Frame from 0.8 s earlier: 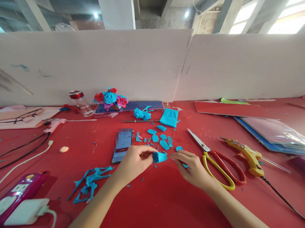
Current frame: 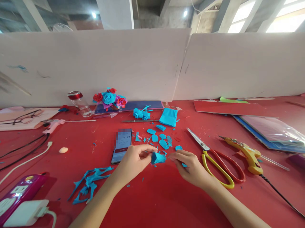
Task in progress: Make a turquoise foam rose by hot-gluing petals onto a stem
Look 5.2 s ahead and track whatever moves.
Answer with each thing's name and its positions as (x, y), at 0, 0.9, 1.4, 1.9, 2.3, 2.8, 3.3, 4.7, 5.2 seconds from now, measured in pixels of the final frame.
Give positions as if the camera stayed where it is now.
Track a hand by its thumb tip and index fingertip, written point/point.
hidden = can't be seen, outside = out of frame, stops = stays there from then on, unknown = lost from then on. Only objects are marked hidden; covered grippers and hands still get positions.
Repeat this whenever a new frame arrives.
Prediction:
turquoise foam rose on a stem: (158, 158) (158, 157) (158, 158) (157, 160) (156, 161) (156, 161) (164, 144) (168, 148) (174, 138)
yellow hot glue gun: (247, 153) (247, 153) (247, 153) (247, 153) (247, 153) (247, 153) (247, 153) (247, 153) (254, 144)
left hand: (154, 154)/(159, 151) (158, 156)/(160, 153) (158, 161)/(162, 148) (162, 164)/(165, 150) (159, 163)/(165, 150) (160, 162)/(165, 149) (144, 141)/(144, 136) (158, 154)/(164, 156) (157, 153)/(163, 154)
right hand: (176, 159)/(168, 162) (176, 158)/(168, 161) (175, 159)/(167, 161) (174, 161)/(166, 163) (173, 161)/(166, 163) (172, 161)/(165, 165) (174, 153)/(170, 155) (245, 160)/(257, 169) (255, 150)/(251, 154)

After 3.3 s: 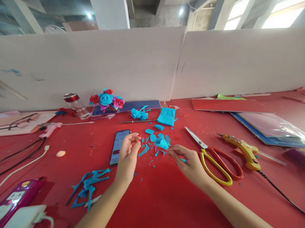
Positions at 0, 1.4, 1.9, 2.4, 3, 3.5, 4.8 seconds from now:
turquoise foam rose on a stem: (162, 144) (166, 148) (171, 137) (169, 136) (173, 137) stops
yellow hot glue gun: (245, 149) (245, 149) (250, 140) (267, 160) (210, 162) (206, 162) (204, 165)
left hand: (142, 141)/(141, 137) (156, 154)/(162, 156) (154, 153)/(160, 154) (159, 152)/(162, 159) (164, 158)/(164, 161) stops
right hand: (171, 153)/(168, 155) (242, 157)/(255, 165) (253, 146)/(249, 150) (237, 153)/(233, 159) (195, 159)/(197, 162) (197, 161)/(198, 164) (199, 162)/(210, 171)

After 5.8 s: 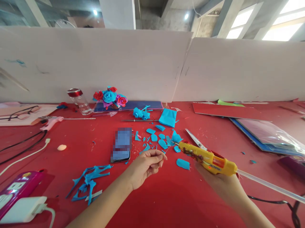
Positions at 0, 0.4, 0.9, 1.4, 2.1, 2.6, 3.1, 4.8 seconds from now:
turquoise foam rose on a stem: (175, 137) (173, 137) (170, 144) (173, 139) (175, 138) (176, 138) (173, 137) (167, 133)
yellow hot glue gun: (212, 160) (223, 169) (242, 174) (224, 176) (221, 171) (217, 172) hidden (237, 151)
left hand: (166, 156)/(166, 160) (165, 153)/(165, 158) (163, 151)/(163, 159) (167, 152)/(166, 158) (167, 154)/(167, 160) (167, 154)/(167, 159) (167, 153)/(166, 159) (163, 149)/(160, 156)
right hand: (196, 162)/(200, 167) (202, 167)/(204, 170) (215, 170)/(214, 177) (203, 170)/(198, 169) (202, 167)/(198, 163) (199, 166)/(196, 164) unknown

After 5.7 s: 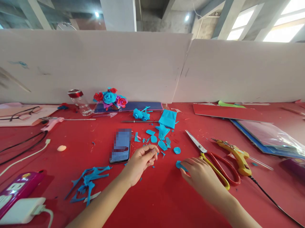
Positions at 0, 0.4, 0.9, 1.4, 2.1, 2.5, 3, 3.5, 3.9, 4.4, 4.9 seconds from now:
turquoise foam rose on a stem: (163, 132) (164, 132) (164, 133) (165, 133) (165, 133) (166, 133) (165, 133) (166, 133) (166, 133) (167, 135) (170, 137)
turquoise foam petal: (180, 165) (180, 165) (178, 164) (184, 159) hidden hidden (184, 163) stops
turquoise foam petal: hidden hidden hidden (171, 160) (170, 159) (172, 154) (172, 164) (172, 164) (170, 176) (184, 152) (175, 137)
right hand: (183, 167)/(183, 171) (183, 168)/(181, 169) (185, 164)/(185, 172) (185, 157)/(185, 162) (173, 162)/(171, 163) (177, 158)/(172, 156) (177, 160)/(171, 162) unknown

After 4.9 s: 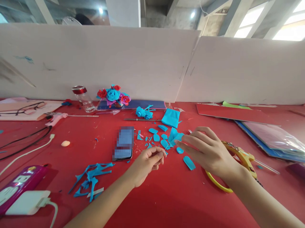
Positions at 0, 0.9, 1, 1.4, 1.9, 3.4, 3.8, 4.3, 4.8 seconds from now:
turquoise foam rose on a stem: (174, 136) (175, 137) (175, 137) (177, 139) (177, 140) (176, 142) stops
left hand: (166, 152)/(165, 158) (166, 152)/(166, 157) (165, 152)/(166, 158) (165, 153)/(166, 158) (164, 153)/(166, 159) (162, 153)/(164, 160) stops
right hand: (185, 143)/(180, 149) (186, 144)/(180, 149) (188, 143)/(180, 148) (184, 144)/(186, 137) (183, 142)/(185, 143) (185, 150)/(178, 154) (183, 147)/(180, 149) (180, 142)/(183, 144) (184, 145)/(180, 148)

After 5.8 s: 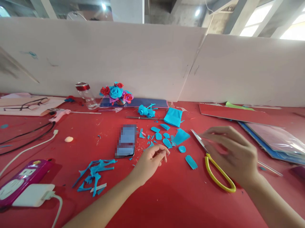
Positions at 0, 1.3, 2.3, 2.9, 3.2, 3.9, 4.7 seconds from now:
turquoise foam rose on a stem: (180, 137) (172, 146) (172, 137) (172, 138) (180, 147) (171, 133) (172, 133)
left hand: (166, 151)/(168, 157) (160, 143)/(165, 143) (166, 148)/(167, 142) (171, 153)/(171, 153) (173, 155)/(174, 153) (172, 153)/(171, 157) (169, 151)/(169, 155)
right hand: (202, 142)/(196, 139) (183, 149)/(175, 147) (172, 154)/(171, 161) (170, 155)/(168, 160) (172, 157)/(169, 162) (180, 149)/(175, 142) (243, 161)/(253, 171)

